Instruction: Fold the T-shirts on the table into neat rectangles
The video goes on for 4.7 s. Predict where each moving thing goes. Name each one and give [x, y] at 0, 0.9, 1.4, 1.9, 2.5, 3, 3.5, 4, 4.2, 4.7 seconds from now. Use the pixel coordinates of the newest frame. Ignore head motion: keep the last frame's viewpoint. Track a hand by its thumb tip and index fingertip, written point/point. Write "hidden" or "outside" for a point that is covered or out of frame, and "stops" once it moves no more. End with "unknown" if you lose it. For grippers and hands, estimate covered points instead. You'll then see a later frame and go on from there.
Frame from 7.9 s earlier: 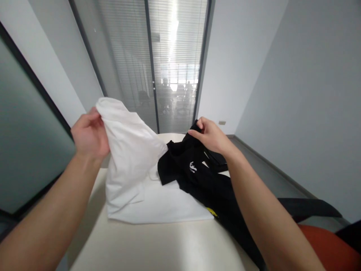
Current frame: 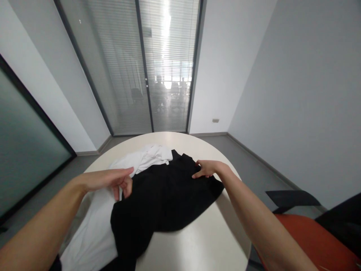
black T-shirt with pink lettering: [166, 197] [162, 164] [142, 142] [121, 202] [120, 181] [115, 163] [111, 167] stops
left hand: [136, 168]/[129, 178] [160, 137]/[163, 129] [156, 133]/[155, 120] [148, 176]/[142, 151] [128, 183]/[131, 159] [123, 165]/[125, 146] [161, 168]/[159, 157] [162, 173]/[160, 163] stops
right hand: [192, 178]/[195, 170] [188, 87]/[198, 87] [165, 83]/[170, 41] [169, 159]/[168, 132] [156, 162]/[156, 150] [181, 161]/[182, 155] [181, 163]/[183, 157] [174, 172]/[176, 160] [174, 172]/[176, 160] unknown

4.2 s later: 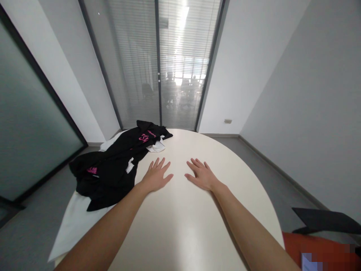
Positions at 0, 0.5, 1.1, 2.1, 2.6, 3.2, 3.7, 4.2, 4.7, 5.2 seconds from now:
black T-shirt with pink lettering: [118, 163] [118, 163] [118, 163] [119, 164] [133, 162] [142, 160] [149, 166] [153, 174] [152, 170] [157, 163]
left hand: [172, 175]/[170, 163] [172, 175]/[170, 164] [172, 175]/[170, 163] [154, 157]/[150, 147] [180, 174]/[188, 165] [170, 171]/[174, 166] [184, 192]/[184, 182] [196, 218]/[198, 202] [178, 180]/[180, 179] [173, 184]/[174, 165]

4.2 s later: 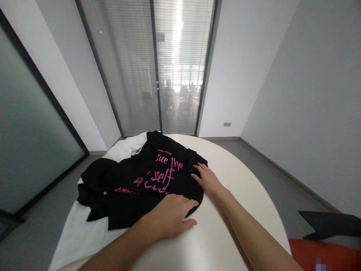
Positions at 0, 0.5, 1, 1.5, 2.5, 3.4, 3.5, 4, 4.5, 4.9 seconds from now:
black T-shirt with pink lettering: [152, 181] [151, 176] [156, 169] [158, 171] [159, 174] [172, 186] [173, 186] [184, 204] [181, 208] [181, 210]
left hand: [197, 224]/[198, 208] [177, 186]/[179, 185] [173, 190]/[173, 171] [187, 194]/[188, 191] [183, 191]/[193, 188] [184, 199]/[186, 193] [177, 191]/[181, 177] [186, 256]/[195, 257] [173, 194]/[172, 179] [174, 204]/[169, 204]
right hand: [191, 175]/[193, 166] [190, 173]/[188, 165] [209, 165]/[204, 164] [197, 186]/[185, 172] [206, 185]/[198, 168] [204, 178]/[201, 168] [204, 180]/[201, 177] [200, 180]/[201, 169] [214, 176]/[213, 178] [209, 166]/[214, 167]

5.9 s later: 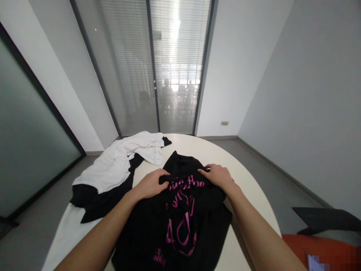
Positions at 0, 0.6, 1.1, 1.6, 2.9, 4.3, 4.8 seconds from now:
black T-shirt with pink lettering: [176, 211] [176, 207] [175, 208] [173, 204] [173, 209] [174, 206] [172, 203]
left hand: [167, 183]/[171, 177] [143, 156]/[138, 149] [143, 163]/[144, 153] [139, 149]/[136, 141] [163, 168]/[162, 165] [150, 155]/[150, 149] [152, 148]/[151, 148]
right hand: [199, 169]/[205, 170] [207, 159]/[204, 155] [218, 166]/[221, 166] [214, 159]/[220, 155] [197, 171]/[195, 165] [193, 159]/[193, 154] [196, 157]/[196, 154]

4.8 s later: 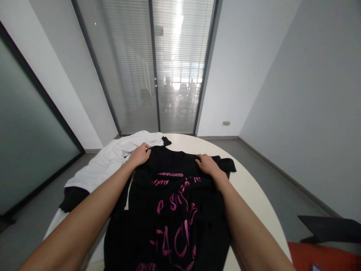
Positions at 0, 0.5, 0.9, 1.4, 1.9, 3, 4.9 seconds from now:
left hand: [150, 150]/[149, 149] [157, 153]/[158, 146] [157, 162]/[158, 156] [163, 168]/[162, 160] [178, 201]/[182, 179] [178, 192]/[183, 180] [179, 199]/[186, 179]
right hand: [196, 160]/[196, 156] [194, 159]/[196, 157] [188, 164]/[195, 158] [223, 161]/[225, 159] [229, 159]/[231, 155] [225, 164]/[223, 160] [199, 156]/[204, 158]

